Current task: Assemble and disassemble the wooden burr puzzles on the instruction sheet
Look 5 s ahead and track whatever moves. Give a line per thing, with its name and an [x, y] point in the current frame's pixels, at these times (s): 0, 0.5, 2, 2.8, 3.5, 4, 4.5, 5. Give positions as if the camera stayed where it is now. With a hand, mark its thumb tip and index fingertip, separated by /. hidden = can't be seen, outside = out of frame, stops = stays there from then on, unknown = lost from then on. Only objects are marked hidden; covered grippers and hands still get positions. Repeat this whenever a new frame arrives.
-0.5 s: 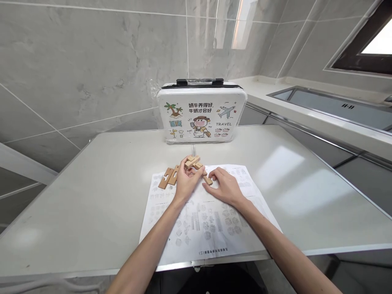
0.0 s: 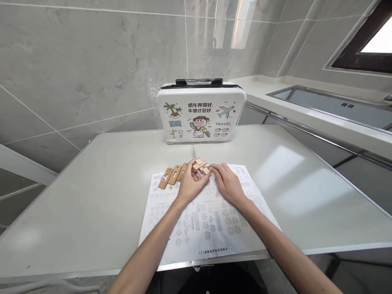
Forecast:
wooden block burr puzzle: [200, 166] [203, 168] [209, 177] [238, 163] stops
flat slotted wooden piece: [182, 171] [182, 171] [182, 171] [182, 171] [182, 171] [184, 170] [198, 182] [201, 186]
flat slotted wooden piece: [174, 175] [174, 175] [174, 175] [174, 175] [174, 175] [175, 173] [189, 186] [191, 187]
flat notched wooden piece: [165, 178] [165, 178] [165, 178] [165, 178] [165, 178] [170, 174] [178, 177] [185, 181]
left hand: [210, 174]/[201, 159] [211, 178]/[205, 161] [218, 190]/[215, 166] [215, 183]/[214, 175] [211, 177]/[212, 177] [184, 174]/[179, 165] [199, 197]/[200, 173] [190, 182]/[180, 185]
right hand: [215, 171]/[209, 169] [215, 172]/[208, 169] [213, 172]/[220, 186] [234, 160]/[236, 163] [216, 168]/[219, 170] [209, 173]/[211, 176] [207, 176]/[208, 177] [208, 186]/[202, 178]

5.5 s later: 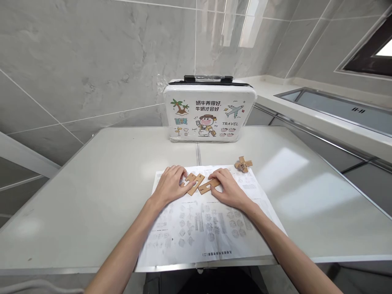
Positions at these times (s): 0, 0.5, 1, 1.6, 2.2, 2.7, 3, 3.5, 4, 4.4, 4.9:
flat slotted wooden piece: [209, 186] [211, 187] [213, 172] [207, 179] [204, 178] [208, 175] [207, 176] [207, 171] [206, 169] [214, 162] [213, 162]
flat slotted wooden piece: [196, 185] [197, 184] [195, 167] [202, 167] [200, 166] [204, 168] [203, 167] [210, 173] [209, 174] [215, 167] [213, 168]
left hand: [194, 182]/[186, 180] [197, 188]/[194, 186] [191, 170]/[194, 172] [197, 173]/[201, 171] [195, 171]/[200, 167] [198, 179]/[205, 166] [195, 177]/[201, 165] [201, 182]/[208, 173] [200, 181]/[204, 175] [193, 177]/[184, 179] [192, 175]/[190, 178]
right hand: [214, 187]/[209, 181] [214, 188]/[215, 188] [213, 175]/[209, 181] [209, 181]/[208, 182] [207, 182]/[203, 184] [211, 178]/[207, 179] [209, 178]/[205, 181] [208, 179]/[208, 185] [208, 179]/[207, 184] [214, 172]/[211, 176] [213, 172]/[209, 177]

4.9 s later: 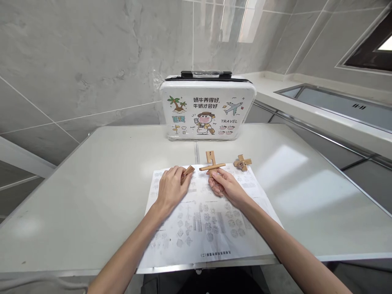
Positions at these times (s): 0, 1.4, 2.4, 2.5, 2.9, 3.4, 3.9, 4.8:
flat slotted wooden piece: [211, 162] [207, 176] [225, 162] [226, 162] stops
flat slotted wooden piece: [212, 167] [213, 184] [231, 160] [232, 159] [237, 159] hidden hidden hidden
flat notched wooden piece: [187, 172] [203, 184] hidden hidden hidden hidden hidden hidden
left hand: [191, 174]/[188, 178] [206, 182]/[203, 182] [194, 169]/[194, 171] [195, 169]/[195, 171] [195, 169]/[196, 173] stops
right hand: [212, 172]/[208, 176] [207, 192]/[210, 204] [223, 162]/[224, 167] [224, 162]/[225, 166] [228, 160]/[229, 164] [209, 177]/[212, 181] stops

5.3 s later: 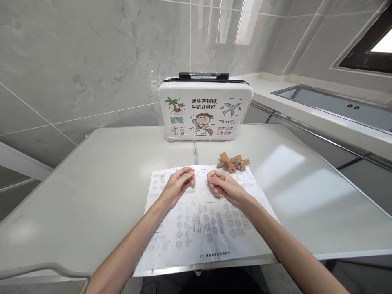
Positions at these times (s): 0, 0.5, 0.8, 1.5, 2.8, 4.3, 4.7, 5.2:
wooden block burr puzzle: [241, 163] [241, 163] [241, 163] [241, 164] [231, 158] [201, 176] [208, 169] [207, 168]
notched wooden block: hidden hidden hidden hidden hidden [202, 182] [198, 178] [194, 176]
notched wooden block: hidden hidden hidden hidden hidden [194, 177] [198, 171] [199, 169]
left hand: [195, 172]/[194, 174] [195, 172]/[195, 174] [195, 172]/[195, 174] [195, 172]/[195, 174] [196, 173]/[196, 175] [207, 189]/[200, 176] [203, 187]/[196, 174] [200, 183]/[192, 166]
right hand: [207, 179]/[211, 182] [208, 179]/[211, 183] [208, 177]/[213, 182] [244, 160]/[245, 171] [224, 165]/[221, 176] [205, 182]/[205, 180] [208, 177]/[207, 174] [208, 177]/[207, 173]

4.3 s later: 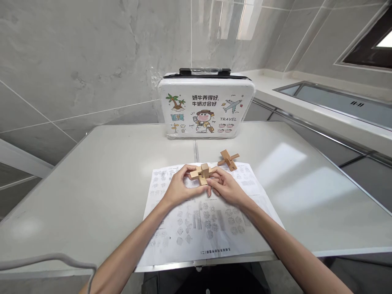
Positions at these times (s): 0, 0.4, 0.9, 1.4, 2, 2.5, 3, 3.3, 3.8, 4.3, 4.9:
wooden block burr puzzle: [202, 173] [208, 167] [207, 166] [200, 171] [206, 170] [206, 171] [201, 171] [200, 171] [198, 175] [182, 167] [169, 166]
notched wooden block: [202, 180] [199, 176] [195, 173] [195, 173] [195, 173] [195, 173] [196, 174] [195, 174] [193, 176] [178, 169] [165, 168]
notched wooden block: [194, 174] [199, 168] [199, 166] [194, 168] [184, 167] [189, 174] [191, 176] [191, 176] [190, 177] [175, 170] [161, 168]
left hand: [207, 187]/[201, 173] [204, 184]/[197, 171] [200, 180]/[192, 163] [197, 172]/[195, 171] [183, 171]/[181, 173] [191, 181]/[186, 182] [202, 187]/[197, 166] [203, 187]/[198, 166] [203, 186]/[197, 166] [186, 175]/[178, 159] [175, 173]/[166, 158]
right hand: [206, 179]/[205, 178] [209, 175]/[207, 172] [208, 174]/[207, 171] [204, 181]/[201, 177] [210, 178]/[211, 177] [210, 177]/[213, 178] [205, 180]/[206, 178] [204, 180]/[203, 174] [203, 181]/[200, 179] [205, 181]/[203, 175] [207, 181]/[204, 177]

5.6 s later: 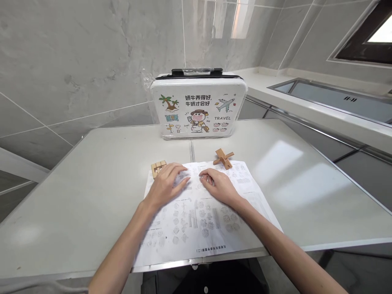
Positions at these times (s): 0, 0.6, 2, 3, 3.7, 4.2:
flat slotted wooden piece: [224, 159] [223, 159] [199, 187] [193, 181] [196, 167] [206, 159]
flat slotted wooden piece: hidden hidden [197, 194] [196, 189] [202, 167] [208, 162]
flat notched wooden piece: hidden hidden [200, 182] [198, 178] [193, 177] [183, 168]
left hand: [188, 178]/[187, 173] [196, 189]/[189, 197] [202, 212]/[204, 170] [203, 207]/[199, 169] [196, 182]/[187, 180] [183, 170]/[179, 167]
right hand: [202, 179]/[200, 179] [215, 158]/[212, 167] [205, 193]/[221, 197] [203, 181]/[212, 196] [204, 174]/[205, 188] [210, 165]/[208, 176]

